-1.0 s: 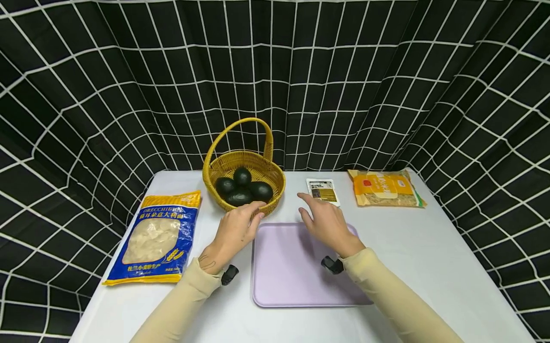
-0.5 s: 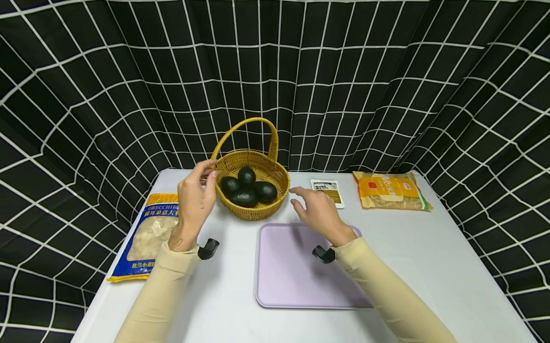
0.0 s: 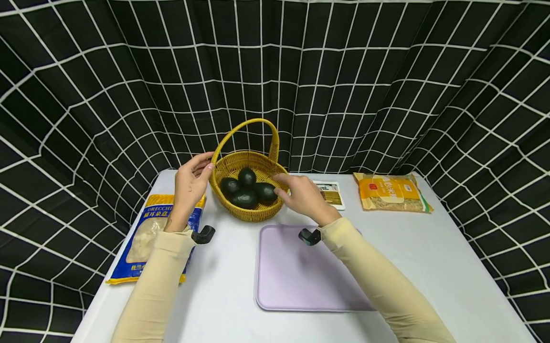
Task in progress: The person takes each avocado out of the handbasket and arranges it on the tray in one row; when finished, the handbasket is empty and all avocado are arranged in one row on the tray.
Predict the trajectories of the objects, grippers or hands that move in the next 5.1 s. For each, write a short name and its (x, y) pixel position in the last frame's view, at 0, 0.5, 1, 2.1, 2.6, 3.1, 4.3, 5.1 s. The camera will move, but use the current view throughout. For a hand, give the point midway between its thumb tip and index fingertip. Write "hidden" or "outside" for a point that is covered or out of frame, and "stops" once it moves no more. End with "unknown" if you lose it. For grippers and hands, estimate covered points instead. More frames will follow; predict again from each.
dark green avocado: (266, 193) (266, 193) (261, 191) (262, 182) (270, 184) (273, 204) (268, 239) (268, 241)
right hand: (279, 184) (265, 186) (261, 191) (262, 183) (268, 184) (270, 204) (267, 237) (269, 236)

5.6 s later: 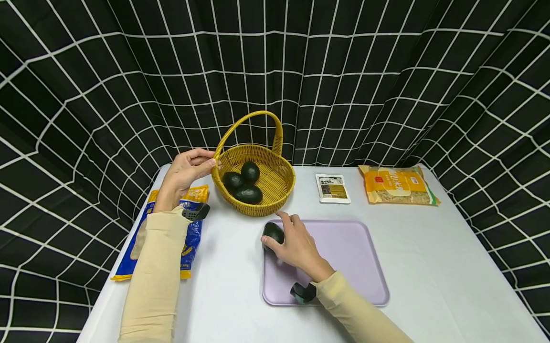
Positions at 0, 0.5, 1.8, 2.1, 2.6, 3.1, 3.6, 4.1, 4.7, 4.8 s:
dark green avocado: (248, 194) (248, 194) (245, 195) (245, 196) (246, 196) (247, 195) (250, 185) (259, 187) (276, 199) (281, 202)
right hand: (274, 225) (272, 208) (248, 197) (248, 200) (248, 202) (250, 198) (251, 187) (259, 184) (279, 192) (283, 196)

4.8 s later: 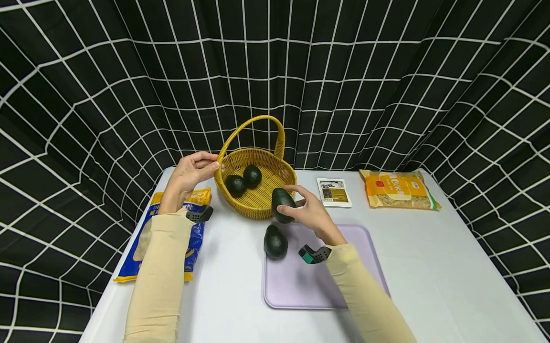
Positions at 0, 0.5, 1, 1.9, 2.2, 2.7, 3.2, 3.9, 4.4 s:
dark green avocado: (283, 205) (298, 222) (301, 234) (301, 242) (301, 244) (300, 244) stops
right hand: (285, 198) (301, 214) (305, 226) (303, 234) (307, 234) (308, 231) (309, 218) (295, 190) (280, 177)

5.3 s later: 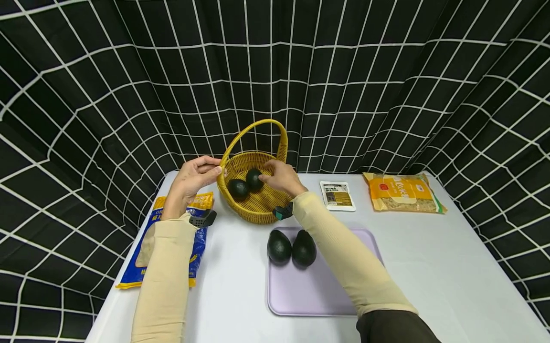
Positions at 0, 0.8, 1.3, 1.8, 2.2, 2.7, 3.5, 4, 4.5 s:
right hand: (267, 171) (259, 174) (257, 172) (256, 174) (256, 175) (255, 176) (256, 173) (255, 166) (259, 165)

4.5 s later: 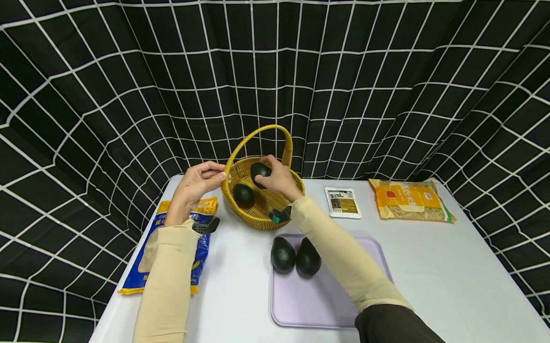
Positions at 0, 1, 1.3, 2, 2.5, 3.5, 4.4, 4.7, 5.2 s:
dark green avocado: (260, 174) (274, 179) (281, 184) (295, 199) (308, 211) (331, 241) (340, 257) stops
right hand: (263, 170) (277, 174) (283, 179) (298, 194) (310, 207) (334, 236) (340, 250) (338, 252) (336, 253)

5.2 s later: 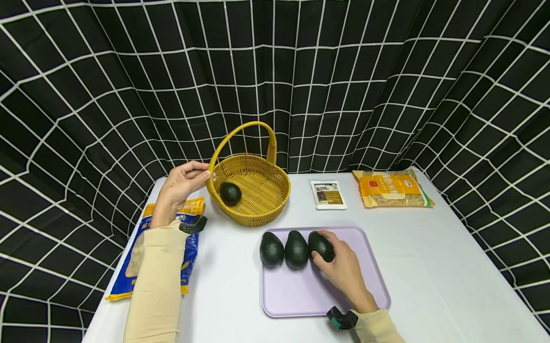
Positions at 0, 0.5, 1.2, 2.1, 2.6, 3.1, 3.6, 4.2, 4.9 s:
right hand: (322, 244) (322, 243) (324, 241) (307, 212) (284, 196) (263, 185) (245, 182) (232, 182) (229, 186)

